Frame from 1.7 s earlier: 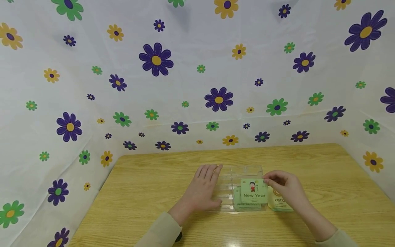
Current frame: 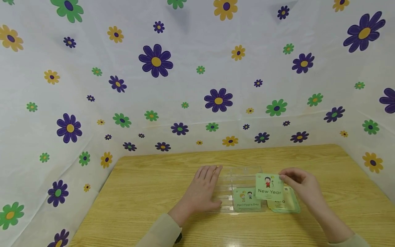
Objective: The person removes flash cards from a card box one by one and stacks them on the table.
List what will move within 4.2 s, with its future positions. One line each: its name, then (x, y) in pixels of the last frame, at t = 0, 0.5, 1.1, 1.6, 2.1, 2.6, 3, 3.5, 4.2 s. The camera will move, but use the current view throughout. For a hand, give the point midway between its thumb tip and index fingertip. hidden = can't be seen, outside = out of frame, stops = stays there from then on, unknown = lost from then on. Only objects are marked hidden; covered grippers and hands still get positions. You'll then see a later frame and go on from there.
green New Year flash card: (270, 187) (275, 186) (280, 188) (282, 189) (281, 191) (282, 194) stops
right hand: (268, 172) (274, 172) (279, 173) (279, 175) (279, 176) (279, 178) stops

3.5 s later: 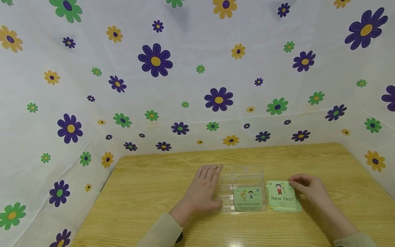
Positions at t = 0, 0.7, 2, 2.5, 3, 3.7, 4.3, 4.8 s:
right hand: (278, 177) (277, 177) (277, 176) (274, 176) (270, 178) (265, 180) (262, 181) (259, 183)

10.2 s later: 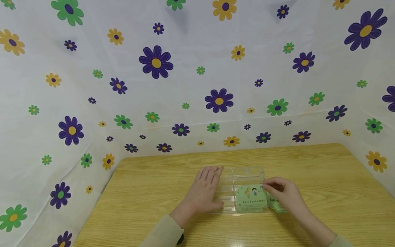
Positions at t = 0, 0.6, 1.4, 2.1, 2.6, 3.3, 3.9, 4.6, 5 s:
green April Fool's Day flash card: (252, 196) (253, 194) (258, 190) (262, 189) (266, 188) (272, 187) (276, 188) (281, 189) (283, 190)
right hand: (252, 182) (253, 179) (258, 176) (262, 175) (266, 174) (272, 172) (276, 173) (280, 175) (280, 175)

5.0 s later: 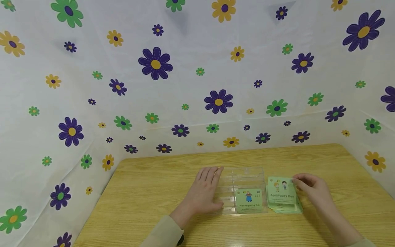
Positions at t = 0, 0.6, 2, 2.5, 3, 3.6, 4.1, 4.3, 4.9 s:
green April Fool's Day flash card: (282, 191) (282, 191) (281, 196) (282, 196) (279, 200) stops
right hand: (280, 176) (279, 178) (278, 179) (278, 179) (279, 179) (279, 178) (277, 178) (275, 178) (270, 179)

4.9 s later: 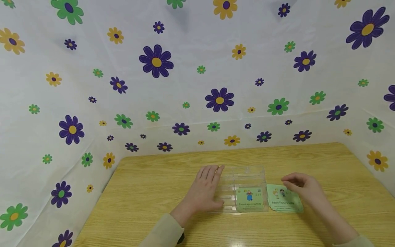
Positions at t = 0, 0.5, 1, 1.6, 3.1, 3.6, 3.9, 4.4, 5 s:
right hand: (271, 178) (266, 180) (263, 182) (259, 184) (253, 186) (252, 185) stops

